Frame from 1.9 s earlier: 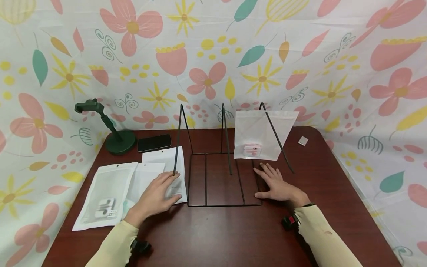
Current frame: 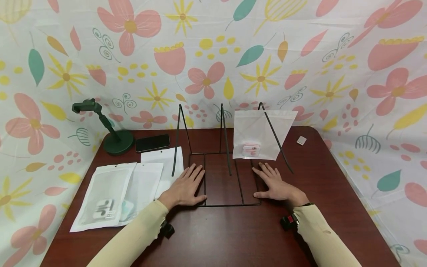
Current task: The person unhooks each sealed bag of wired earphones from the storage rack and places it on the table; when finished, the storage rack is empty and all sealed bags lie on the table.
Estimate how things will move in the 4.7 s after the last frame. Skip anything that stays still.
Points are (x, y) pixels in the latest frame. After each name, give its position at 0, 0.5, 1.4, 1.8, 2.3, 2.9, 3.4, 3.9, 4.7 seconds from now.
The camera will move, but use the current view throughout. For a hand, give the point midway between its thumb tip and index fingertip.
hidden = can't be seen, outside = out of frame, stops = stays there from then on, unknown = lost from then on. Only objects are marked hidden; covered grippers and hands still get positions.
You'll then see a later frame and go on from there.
right hand: (261, 181) (261, 181) (261, 181) (264, 179) (268, 174) (279, 165) (283, 159) (289, 152) (289, 141)

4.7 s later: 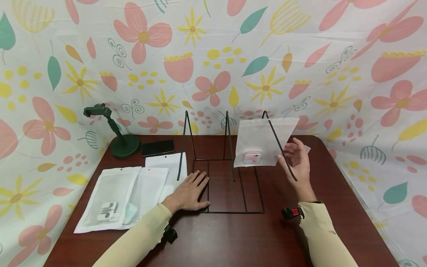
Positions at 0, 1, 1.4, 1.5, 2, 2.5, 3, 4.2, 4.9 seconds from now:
white sealed bag with pink earphones: (263, 142) (263, 143) (264, 145) (264, 145) (267, 150) (271, 156) (273, 161) (280, 174) (283, 183)
right hand: (293, 149) (281, 151) (282, 153) (283, 154) (287, 159) (290, 164) (292, 168) (300, 181) (304, 186)

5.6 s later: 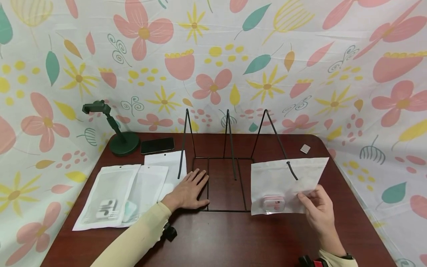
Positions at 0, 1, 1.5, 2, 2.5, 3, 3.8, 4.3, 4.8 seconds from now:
white sealed bag with pink earphones: (287, 186) (291, 194) (294, 198) (304, 203) (308, 199) (312, 195) (306, 182) (300, 178) (295, 178)
right hand: (307, 192) (312, 198) (314, 199) (325, 200) unknown

